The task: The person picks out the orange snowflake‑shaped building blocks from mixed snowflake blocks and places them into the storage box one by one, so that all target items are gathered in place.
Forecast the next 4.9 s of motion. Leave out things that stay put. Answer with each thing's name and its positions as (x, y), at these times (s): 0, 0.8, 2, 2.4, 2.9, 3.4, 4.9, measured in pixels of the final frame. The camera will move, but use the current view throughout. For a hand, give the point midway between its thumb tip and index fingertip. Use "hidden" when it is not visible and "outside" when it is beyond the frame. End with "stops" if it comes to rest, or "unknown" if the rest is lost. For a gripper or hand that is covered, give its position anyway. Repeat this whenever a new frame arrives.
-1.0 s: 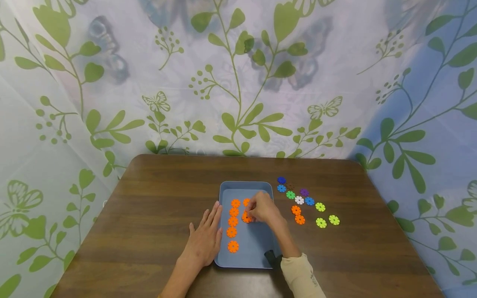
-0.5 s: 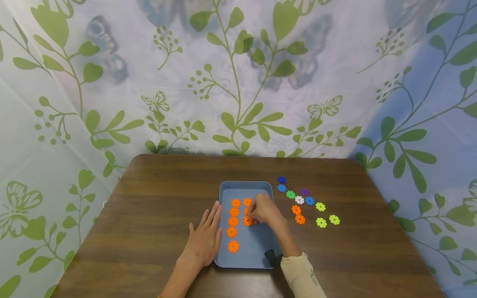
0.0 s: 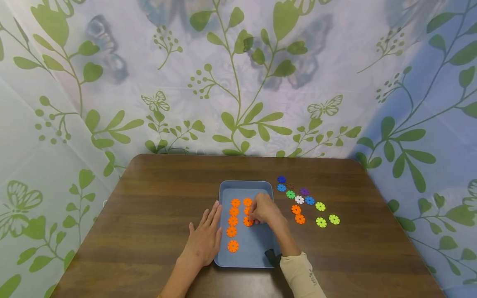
right hand: (254, 219) (255, 220) (289, 196) (301, 199) (308, 206) (308, 213) (305, 219)

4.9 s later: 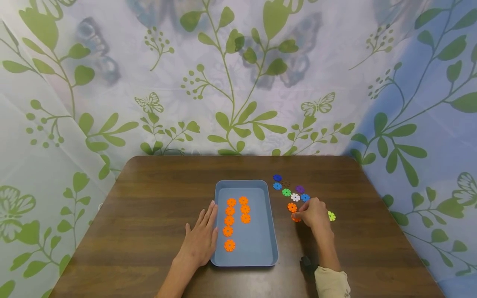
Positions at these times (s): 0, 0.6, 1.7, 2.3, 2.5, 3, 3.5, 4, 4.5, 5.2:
orange snowflake block: (296, 217) (297, 217) (303, 215) (300, 208) (299, 206) (291, 203) (279, 203) (264, 204) (253, 210) (245, 221)
right hand: (301, 217) (303, 217) (310, 212) (307, 205) (305, 203) (297, 200) (284, 200) (270, 202) (258, 207) (249, 217)

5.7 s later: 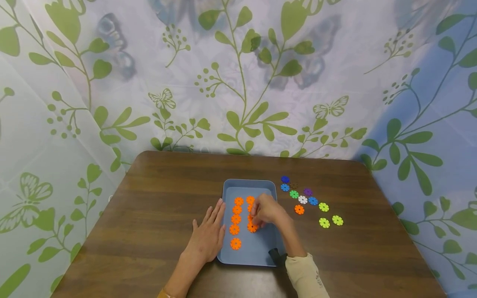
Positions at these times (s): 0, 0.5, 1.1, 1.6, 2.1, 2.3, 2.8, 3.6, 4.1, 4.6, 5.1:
right hand: (257, 222) (258, 223) (258, 220) (258, 219) (260, 215) (261, 211) (258, 192) (285, 167) (308, 173) (310, 189) (309, 202)

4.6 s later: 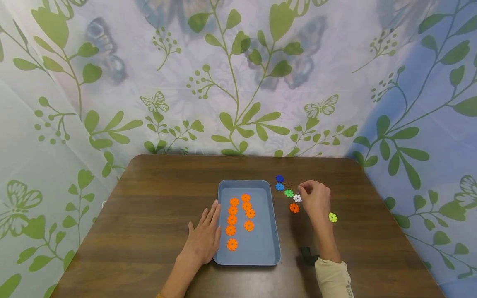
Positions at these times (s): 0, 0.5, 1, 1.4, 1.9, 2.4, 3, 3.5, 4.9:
orange snowflake block: (294, 208) (294, 208) (294, 208) (294, 208) (295, 209) (296, 209) (297, 210) (299, 204) (270, 203)
right hand: (304, 187) (304, 200) (300, 207) (299, 208) (299, 209) (300, 209) (302, 208) (304, 203) (273, 201)

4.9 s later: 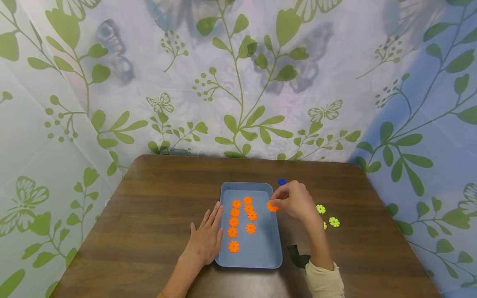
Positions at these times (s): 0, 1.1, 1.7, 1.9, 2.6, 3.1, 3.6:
orange snowflake block: (273, 205) (247, 221) (248, 234) (250, 238) stops
right hand: (275, 203) (249, 219) (251, 232) (253, 233) (254, 220) (255, 215) unknown

